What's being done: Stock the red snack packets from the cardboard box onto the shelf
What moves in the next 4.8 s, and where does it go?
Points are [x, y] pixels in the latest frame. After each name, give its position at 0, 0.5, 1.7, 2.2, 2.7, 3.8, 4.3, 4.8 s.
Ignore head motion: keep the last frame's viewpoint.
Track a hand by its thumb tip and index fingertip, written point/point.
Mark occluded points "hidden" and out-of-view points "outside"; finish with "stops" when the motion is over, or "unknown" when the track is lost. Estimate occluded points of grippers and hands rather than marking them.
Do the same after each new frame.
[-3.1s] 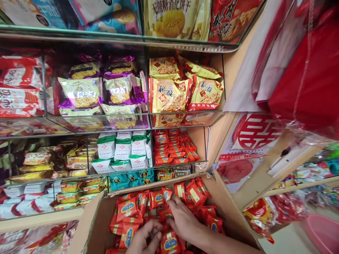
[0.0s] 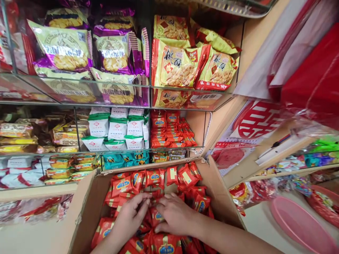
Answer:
red snack packet: [157, 214] [161, 195] [174, 118] [170, 119] [172, 119] stops
left hand: [150, 202]/[154, 198] [152, 204]/[151, 186] [148, 194]/[148, 188] unknown
right hand: [154, 229]/[157, 211] [159, 201]/[158, 193] [178, 121]/[178, 115] [172, 119]/[172, 115] [176, 119]/[179, 109] [161, 216]/[165, 210] [167, 203]/[168, 206] [162, 189]/[164, 196]

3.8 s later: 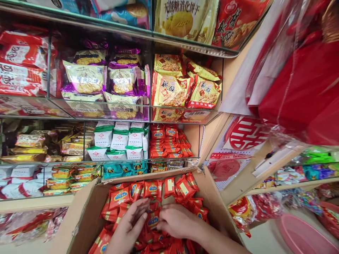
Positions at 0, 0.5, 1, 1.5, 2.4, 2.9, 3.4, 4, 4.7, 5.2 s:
red snack packet: [154, 220] [154, 220] [155, 214] [150, 208] [159, 134] stops
left hand: [147, 214]/[149, 203] [147, 213]/[148, 197] [155, 227]/[155, 199] [150, 215]/[148, 197] [147, 210]/[149, 206] [149, 216]/[153, 213] [150, 217]/[153, 214] [150, 218]/[153, 216] [152, 219]/[156, 215] [151, 219]/[153, 212]
right hand: [158, 231]/[162, 225] [164, 215]/[165, 219] [160, 200]/[161, 208] [158, 208]/[159, 203] [162, 136]/[163, 133] [157, 136]/[161, 135] [157, 138]/[161, 134] [157, 141]/[161, 134] [161, 236]/[162, 220] [169, 231]/[166, 221]

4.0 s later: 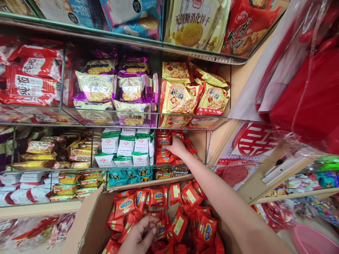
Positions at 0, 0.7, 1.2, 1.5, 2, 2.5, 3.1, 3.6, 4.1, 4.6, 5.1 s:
red snack packet: hidden hidden [162, 229] [166, 216] [156, 212] [155, 221] [165, 140] [162, 141] [164, 137] stops
red snack packet: hidden hidden hidden hidden hidden hidden hidden hidden hidden [174, 234] [164, 225]
left hand: [159, 227]/[161, 225] [160, 229]/[164, 223] [159, 228]/[160, 221] [160, 229]/[157, 204] [153, 218]/[150, 208] [151, 218]/[150, 207] [153, 220]/[153, 211] [156, 224]/[158, 219] [156, 224]/[158, 220] [160, 225]/[161, 220] [165, 231]/[163, 211]
right hand: [163, 146]/[167, 139] [169, 247]/[170, 230] [178, 242]/[173, 230] [166, 220]/[168, 210] [166, 208]/[168, 206] [157, 234]/[155, 217] [167, 144]/[167, 135] [166, 147]/[168, 137] [162, 197]/[162, 197] [175, 241]/[176, 235] [164, 219]/[160, 214]

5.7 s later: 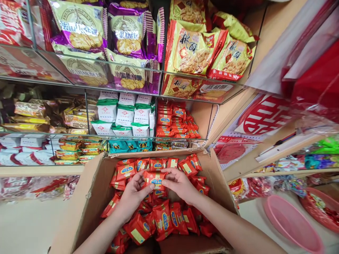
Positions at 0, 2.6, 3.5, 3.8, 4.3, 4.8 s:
red snack packet: hidden [161, 184] [157, 182] [156, 182] [166, 121] [164, 121]
left hand: [154, 183]/[150, 171] [155, 189]/[155, 176] [154, 186]/[152, 177] [153, 187]/[152, 179] [153, 185]/[153, 184] [154, 188]/[154, 187]
right hand: [163, 182]/[161, 171] [160, 192]/[163, 184] [161, 184]/[159, 175] [157, 193]/[155, 179] [173, 123]/[168, 117] [169, 120]/[170, 113]

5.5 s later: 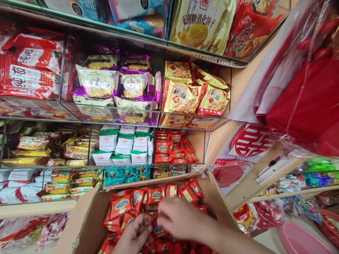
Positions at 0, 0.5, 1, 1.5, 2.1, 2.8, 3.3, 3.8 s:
red snack packet: hidden [172, 246] [160, 218] [158, 218] [173, 146] [165, 153] [178, 146] [167, 145]
right hand: [160, 217]/[161, 218] outside/[163, 240] [166, 207]/[170, 208] [158, 229]/[159, 212] [175, 151]/[171, 144] [168, 151]/[169, 144] [180, 149]/[182, 143] [169, 148]/[173, 143]

